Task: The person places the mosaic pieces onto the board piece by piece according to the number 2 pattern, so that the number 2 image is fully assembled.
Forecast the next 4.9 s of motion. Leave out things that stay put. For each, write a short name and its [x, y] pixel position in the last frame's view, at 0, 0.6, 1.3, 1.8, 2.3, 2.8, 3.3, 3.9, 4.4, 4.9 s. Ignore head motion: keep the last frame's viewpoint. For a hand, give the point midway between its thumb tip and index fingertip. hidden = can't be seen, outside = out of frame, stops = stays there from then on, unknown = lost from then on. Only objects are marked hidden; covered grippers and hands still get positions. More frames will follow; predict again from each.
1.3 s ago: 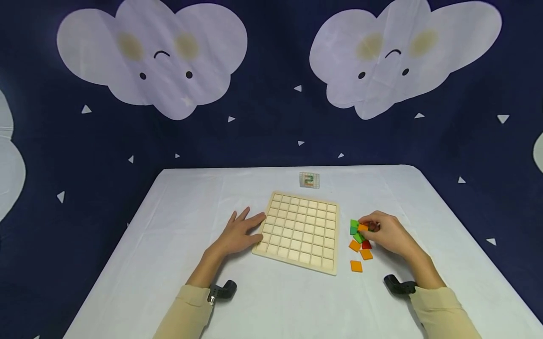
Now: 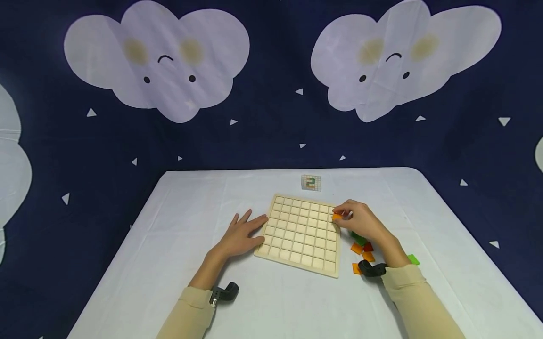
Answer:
orange square tile: [337, 218] [322, 214] [308, 211] [302, 210] [296, 209] stops
right hand: [335, 217] [321, 214] [306, 211] [301, 211] [294, 211] [292, 210] [295, 207] [305, 210] [320, 210] [336, 213]

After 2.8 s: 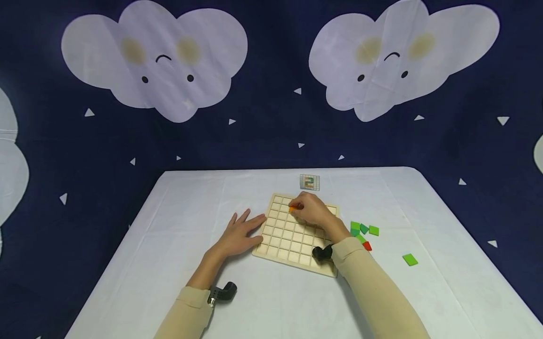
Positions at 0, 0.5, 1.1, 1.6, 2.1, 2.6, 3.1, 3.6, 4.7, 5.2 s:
right hand: [290, 210] [293, 207] [304, 210] [318, 210] [334, 213] [347, 220] [356, 226] stops

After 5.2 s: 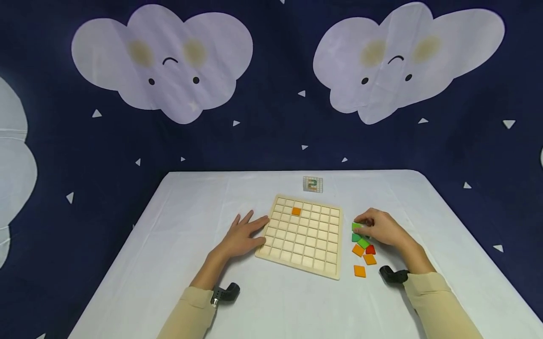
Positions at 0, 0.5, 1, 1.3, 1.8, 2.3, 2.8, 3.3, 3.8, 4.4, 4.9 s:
light green square tile: [356, 226] [355, 223] [352, 222] [347, 219] [347, 225] [346, 222] [336, 220] [328, 217] [318, 213] [307, 212] [305, 213]
right hand: [356, 226] [354, 225] [351, 223] [346, 222] [346, 225] [345, 224] [334, 222] [325, 218] [316, 214] [306, 214] [304, 215]

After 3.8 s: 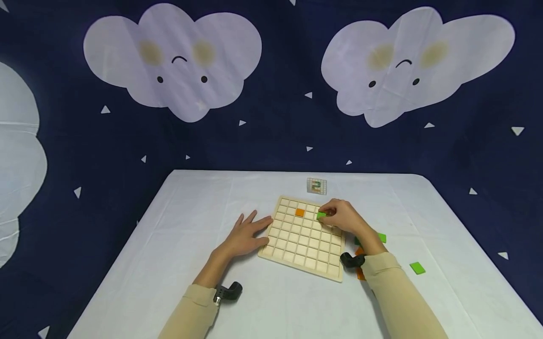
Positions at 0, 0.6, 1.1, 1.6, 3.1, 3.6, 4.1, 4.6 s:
light green square tile: [322, 215] [311, 214] stops
right hand: [320, 216] [310, 215] [308, 216] [322, 215] [364, 230] [373, 236] [377, 241] [367, 237]

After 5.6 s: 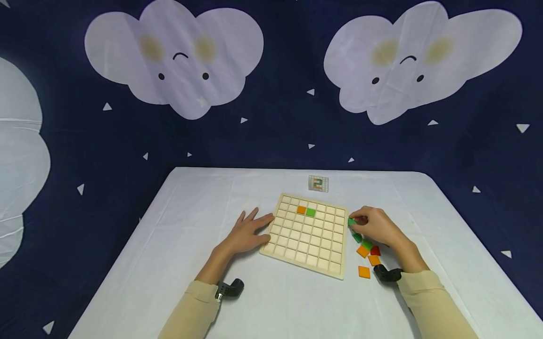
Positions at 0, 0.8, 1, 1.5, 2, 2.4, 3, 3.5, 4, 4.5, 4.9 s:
dark green quarter-circle tile: [352, 222] [336, 215] [331, 214] [325, 215] [320, 214] stops
right hand: [351, 223] [335, 216] [331, 216] [324, 215] [319, 215] [319, 215] [326, 215] [337, 221] [346, 229] [358, 237] [365, 244]

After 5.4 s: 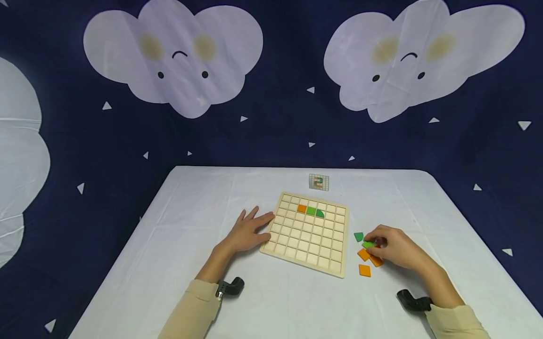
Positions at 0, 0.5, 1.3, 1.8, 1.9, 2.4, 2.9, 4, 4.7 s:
light green square tile: [368, 245] [369, 243] [362, 238] [356, 233] [352, 231] [342, 227] [336, 223] [324, 221] [319, 221]
right hand: [367, 247] [368, 245] [361, 240] [354, 234] [352, 232] [341, 227] [335, 224] [324, 221] [318, 222]

